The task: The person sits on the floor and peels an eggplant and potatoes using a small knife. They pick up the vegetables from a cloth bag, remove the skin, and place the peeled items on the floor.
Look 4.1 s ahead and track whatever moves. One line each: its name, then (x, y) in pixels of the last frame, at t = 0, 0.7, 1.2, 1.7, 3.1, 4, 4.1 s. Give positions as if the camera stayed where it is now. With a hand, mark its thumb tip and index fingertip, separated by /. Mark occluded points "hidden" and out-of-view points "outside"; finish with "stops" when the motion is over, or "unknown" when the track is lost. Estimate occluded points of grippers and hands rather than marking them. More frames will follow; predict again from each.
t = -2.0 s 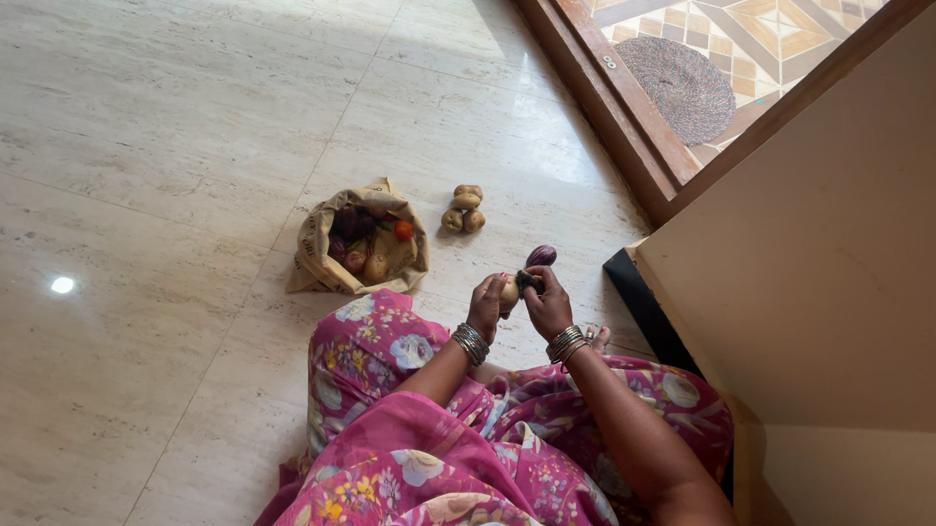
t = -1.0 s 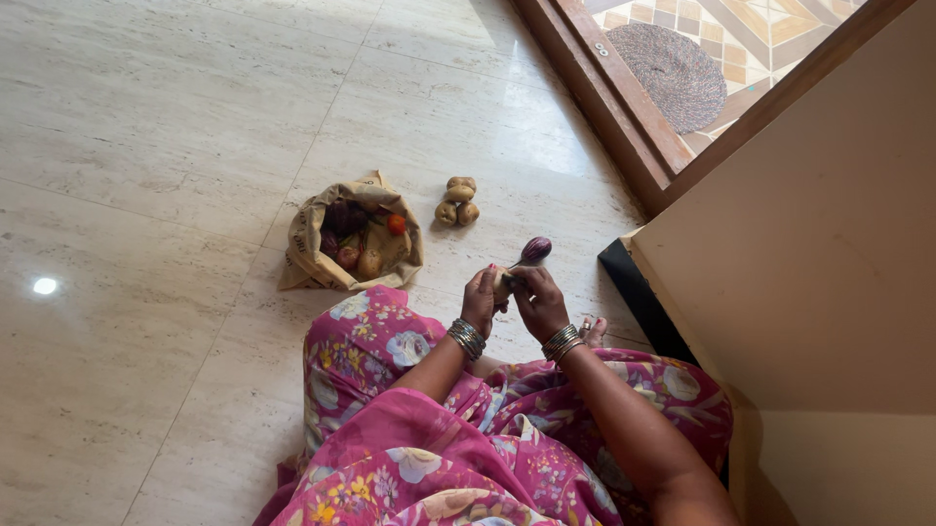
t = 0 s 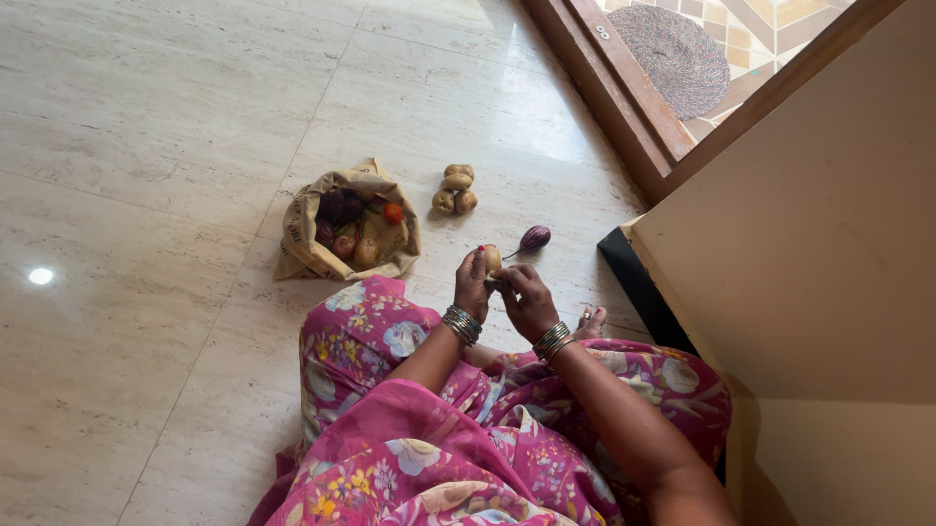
light brown potato: (490, 262) (500, 279) (492, 266) (495, 271) (504, 287) stops
small dark peeling tool: (496, 282) (516, 272) (501, 283) (509, 276) (513, 274) stops
left hand: (476, 248)/(493, 247) (494, 260)/(505, 269) (479, 252)/(496, 257) (486, 257)/(498, 262) (499, 265)/(505, 274) stops
right hand: (500, 284)/(497, 272) (518, 274)/(518, 263) (502, 284)/(502, 272) (511, 277)/(513, 268) (516, 273)/(520, 264) stops

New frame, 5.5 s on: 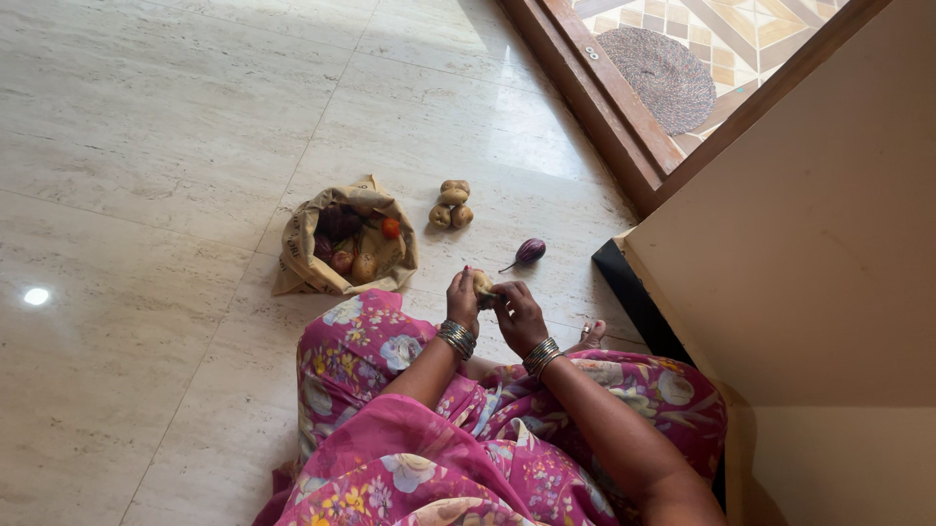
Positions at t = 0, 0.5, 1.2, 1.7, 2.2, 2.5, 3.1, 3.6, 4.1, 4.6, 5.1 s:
light brown potato: (481, 283) (499, 300) (493, 295) (479, 287) (496, 297) (489, 289) (499, 290) (487, 277) (501, 289) (486, 274) (507, 284)
small dark peeling tool: (491, 298) (510, 285) (509, 287) (492, 297) (510, 287) (502, 288) (515, 283) (491, 294) (519, 279) (493, 291) (525, 272)
left hand: (467, 268)/(480, 273) (492, 276)/(501, 284) (489, 273)/(501, 279) (462, 268)/(481, 273) (491, 278)/(500, 283) (480, 272)/(492, 274) (494, 282)/(499, 272) (481, 272)/(480, 260) (502, 285)/(497, 269) (485, 275)/(476, 261) (503, 284)/(499, 265)
right hand: (495, 300)/(493, 289) (509, 288)/(509, 282) (505, 288)/(505, 283) (495, 300)/(496, 290) (508, 288)/(511, 283) (506, 291)/(506, 280) (517, 283)/(520, 275) (500, 297)/(498, 285) (518, 284)/(515, 275) (501, 294)/(498, 283) (526, 276)/(521, 265)

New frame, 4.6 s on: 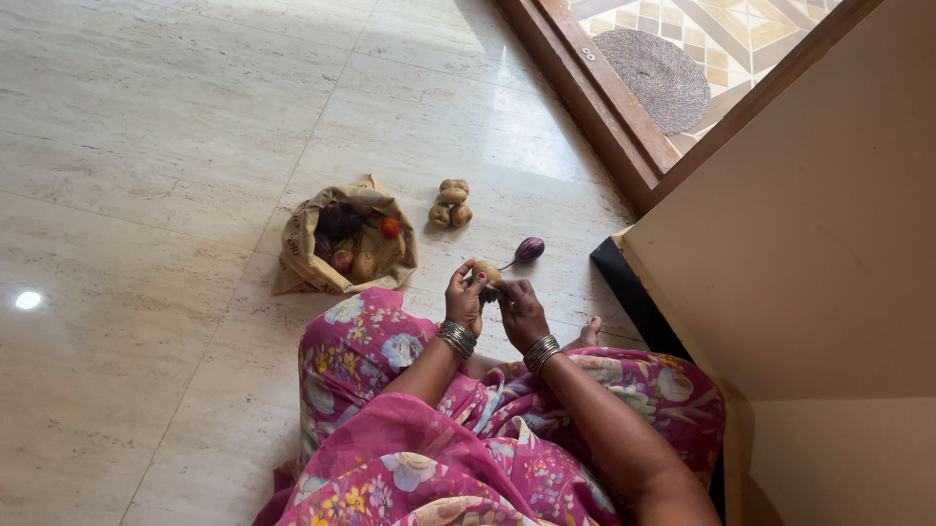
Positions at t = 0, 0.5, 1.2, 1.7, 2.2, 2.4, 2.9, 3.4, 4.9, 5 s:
light brown potato: (484, 275) (505, 284) (487, 266) (489, 265) (508, 278) (519, 289) (486, 260) (499, 270) (499, 271) (508, 278)
small dark peeling tool: (491, 291) (523, 272) (506, 277) (509, 274) (525, 268) (535, 259) (511, 270) (516, 271) (520, 268) (528, 266)
left hand: (483, 275)/(474, 261) (501, 284)/(497, 266) (487, 268)/(480, 251) (490, 269)/(483, 249) (503, 280)/(503, 258) (513, 291)/(514, 267) (488, 266)/(485, 247) (499, 276)/(498, 253) (494, 273)/(497, 254) (501, 280)/(505, 259)
right hand: (500, 294)/(496, 283) (524, 276)/(519, 266) (510, 278)/(507, 267) (515, 276)/(508, 266) (526, 272)/(519, 257) (534, 265)/(537, 251) (513, 274)/(510, 264) (517, 273)/(513, 265) (521, 273)/(517, 262) (526, 270)/(523, 260)

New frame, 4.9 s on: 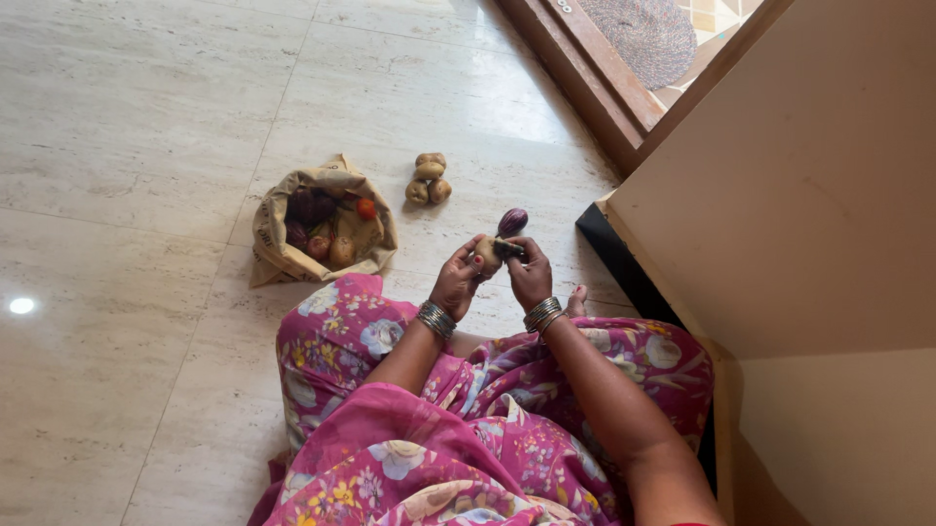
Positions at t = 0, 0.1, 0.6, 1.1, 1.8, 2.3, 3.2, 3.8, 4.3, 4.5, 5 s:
light brown potato: (487, 254) (495, 260) (471, 244) (488, 259) (492, 259) (469, 244) (469, 245) (485, 262) (457, 247) (441, 232) (400, 156)
small dark peeling tool: (507, 250) (516, 247) (489, 263) (509, 251) (509, 250) (493, 260) (496, 258) (499, 259) (481, 269) (478, 271) (488, 260)
left hand: (482, 257)/(484, 236) (489, 263)/(492, 241) (473, 253)/(468, 229) (484, 258)/(484, 240) (489, 262)/(492, 243) (473, 251)/(470, 228) (476, 253)/(464, 223) (480, 266)/(489, 237) (457, 246)/(453, 226) (442, 223)/(427, 220) (408, 182)/(391, 157)
right hand: (509, 255)/(505, 244) (514, 251)/(510, 241) (495, 264)/(489, 254) (507, 257)/(502, 245) (509, 255)/(502, 244) (497, 263)/(493, 251) (500, 263)/(495, 250) (502, 262)/(496, 250) (487, 274)/(481, 261) (484, 276)/(477, 262) (491, 265)/(483, 253)

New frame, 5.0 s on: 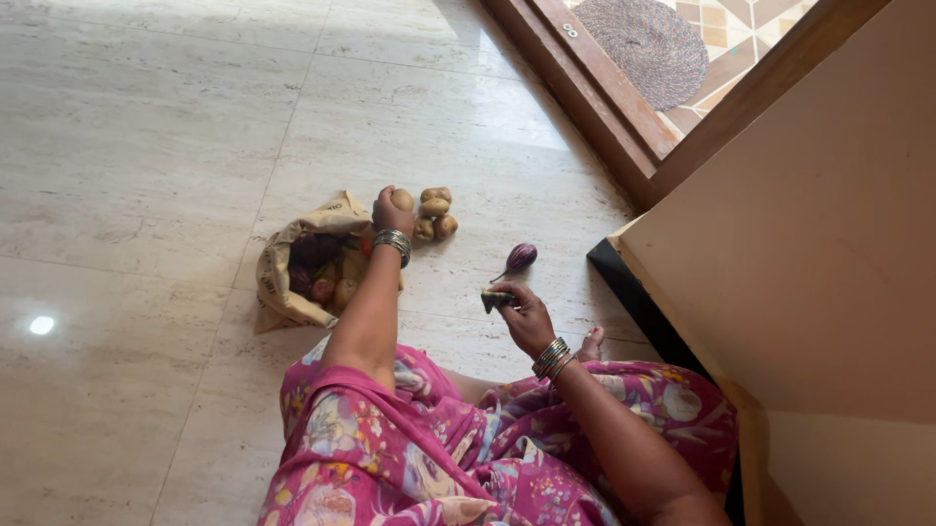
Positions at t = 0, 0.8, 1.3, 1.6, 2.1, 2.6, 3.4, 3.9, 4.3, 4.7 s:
light brown potato: (401, 202) (412, 196) (411, 231) stops
small dark peeling tool: (496, 300) (494, 299) (511, 301) (510, 304) (509, 306) (506, 295) (488, 311) (513, 299) (489, 322) (516, 300)
small purple striped eggplant: hidden hidden hidden hidden (346, 257) (424, 262) (474, 292) (493, 306) (483, 293) (500, 310)
left hand: (410, 211)/(392, 186) (402, 205)/(400, 181) (351, 234)/(362, 229) (320, 243)/(318, 231) (354, 276)/(343, 248) (436, 241)/(440, 243) (453, 270)/(481, 289) (477, 278)/(500, 302) (465, 272)/(486, 293) (486, 285)/(505, 306)
right hand: (499, 304)/(490, 292) (495, 303)/(489, 293) (516, 306)/(508, 293) (514, 308)/(506, 295) (513, 309)/(505, 298) (507, 299)/(504, 293) (496, 319)/(490, 305) (515, 301)/(509, 288) (497, 323)/(481, 311) (522, 302)/(511, 290)

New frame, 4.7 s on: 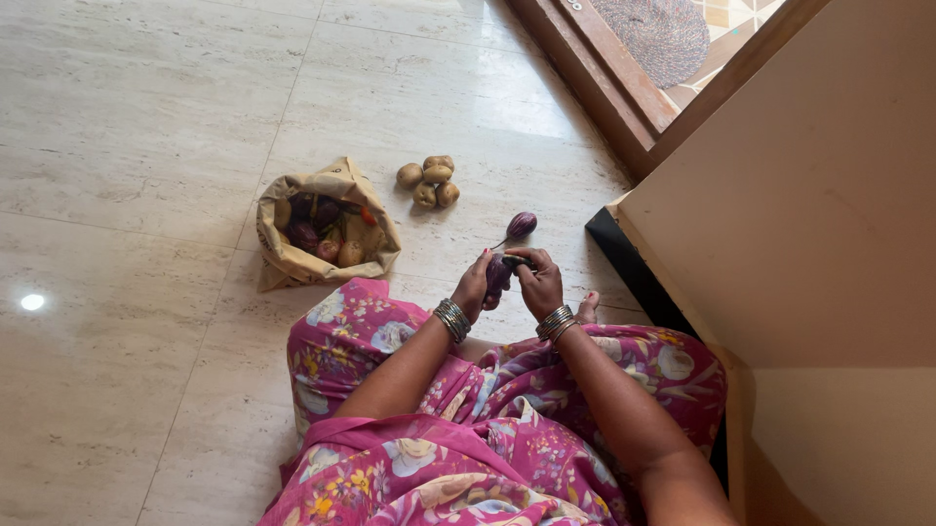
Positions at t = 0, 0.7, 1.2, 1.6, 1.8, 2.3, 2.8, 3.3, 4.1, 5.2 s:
small dark peeling tool: (513, 262) (495, 268) (497, 263) (504, 265) (509, 263) (485, 274) (518, 259) (493, 267) (497, 266) (509, 260)
small purple striped eggplant: (497, 273) (486, 256) (486, 266) (487, 264) (495, 270) (479, 255) (501, 270) (485, 254) stops
left hand: (485, 249)/(503, 270) (471, 242)/(489, 247) (482, 248)/(495, 249) (476, 248)/(496, 246) (487, 252)/(502, 250) (460, 239)/(484, 235) (496, 257)/(504, 244) (478, 241)/(483, 239) (487, 250)/(488, 237) (483, 247)/(487, 232)
right hand: (519, 264)/(509, 252) (503, 274)/(488, 261) (507, 274)/(493, 258) (508, 268)/(495, 256) (514, 264)/(504, 249) (491, 278)/(477, 272) (519, 260)/(512, 246) (505, 268)/(493, 255) (507, 268)/(494, 255) (509, 261)/(503, 248)

